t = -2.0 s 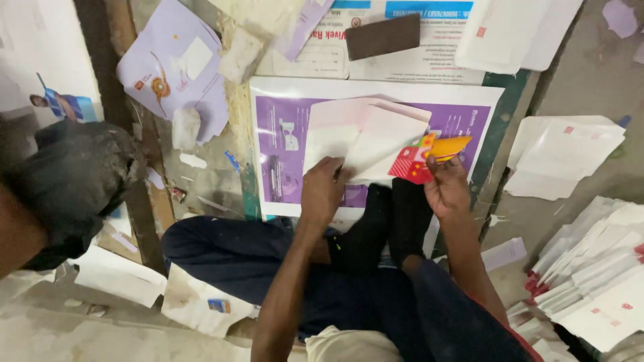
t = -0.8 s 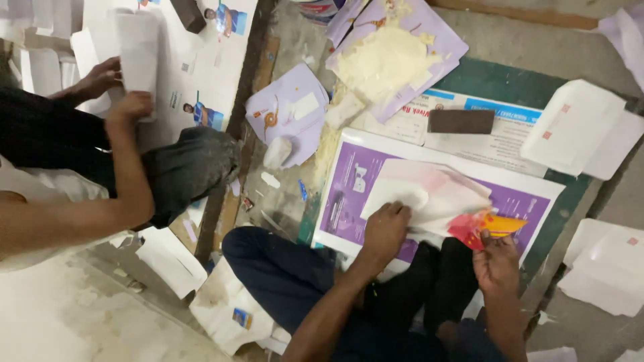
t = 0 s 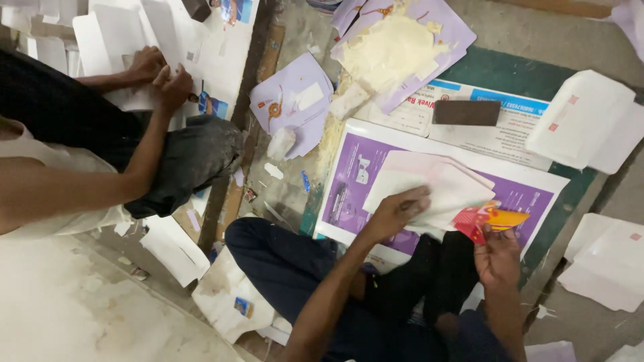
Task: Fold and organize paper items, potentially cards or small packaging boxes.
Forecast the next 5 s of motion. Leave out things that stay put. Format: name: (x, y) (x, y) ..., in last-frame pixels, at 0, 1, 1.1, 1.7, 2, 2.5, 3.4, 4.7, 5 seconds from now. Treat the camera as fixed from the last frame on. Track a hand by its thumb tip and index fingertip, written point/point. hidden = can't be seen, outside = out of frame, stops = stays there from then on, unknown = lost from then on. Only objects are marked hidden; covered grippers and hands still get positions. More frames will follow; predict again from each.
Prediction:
left hand: (426, 212)/(423, 200) (416, 212)/(413, 205) (443, 213)/(436, 198) (433, 213)/(434, 196) (436, 208)/(440, 190) (446, 216)/(441, 201) (448, 217)/(444, 204) (424, 215)/(423, 206) (426, 216)/(428, 208)
right hand: (488, 225)/(495, 213) (494, 224)/(510, 204) (491, 227)/(506, 209) (493, 230)/(506, 212) (490, 230)/(502, 212) (493, 228)/(504, 211) (497, 229)/(505, 215) (505, 223)/(515, 208) (504, 225)/(516, 209)

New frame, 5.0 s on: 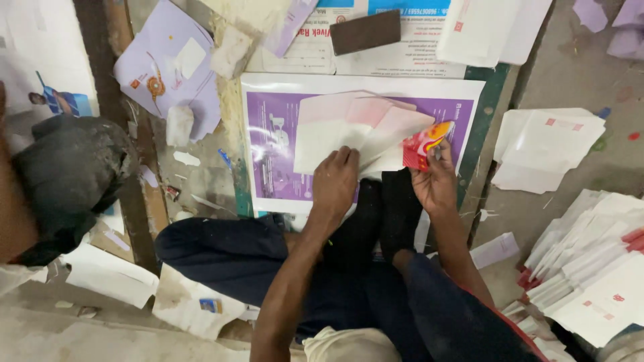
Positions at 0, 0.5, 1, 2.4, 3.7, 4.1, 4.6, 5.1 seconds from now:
left hand: (354, 167)/(353, 157) (358, 161)/(351, 146) (375, 161)/(365, 142) (380, 156)/(370, 131) (370, 167)/(362, 156) (381, 163)/(375, 152) (368, 167)/(366, 149) (375, 163)/(368, 150)

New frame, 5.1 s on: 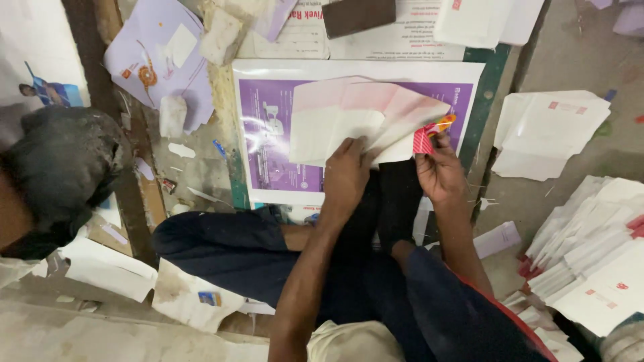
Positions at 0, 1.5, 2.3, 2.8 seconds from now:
stack of white and pink paper blanks with red-orange printed undersides: (364, 120) (349, 124) (363, 123) (372, 144)
left hand: (373, 152)/(366, 138) (287, 167)/(274, 148) (327, 159)/(324, 163) (336, 172)/(328, 156)
right hand: (432, 144)/(436, 125) (356, 160)/(368, 127) (362, 163)/(351, 141) (380, 147)/(390, 87)

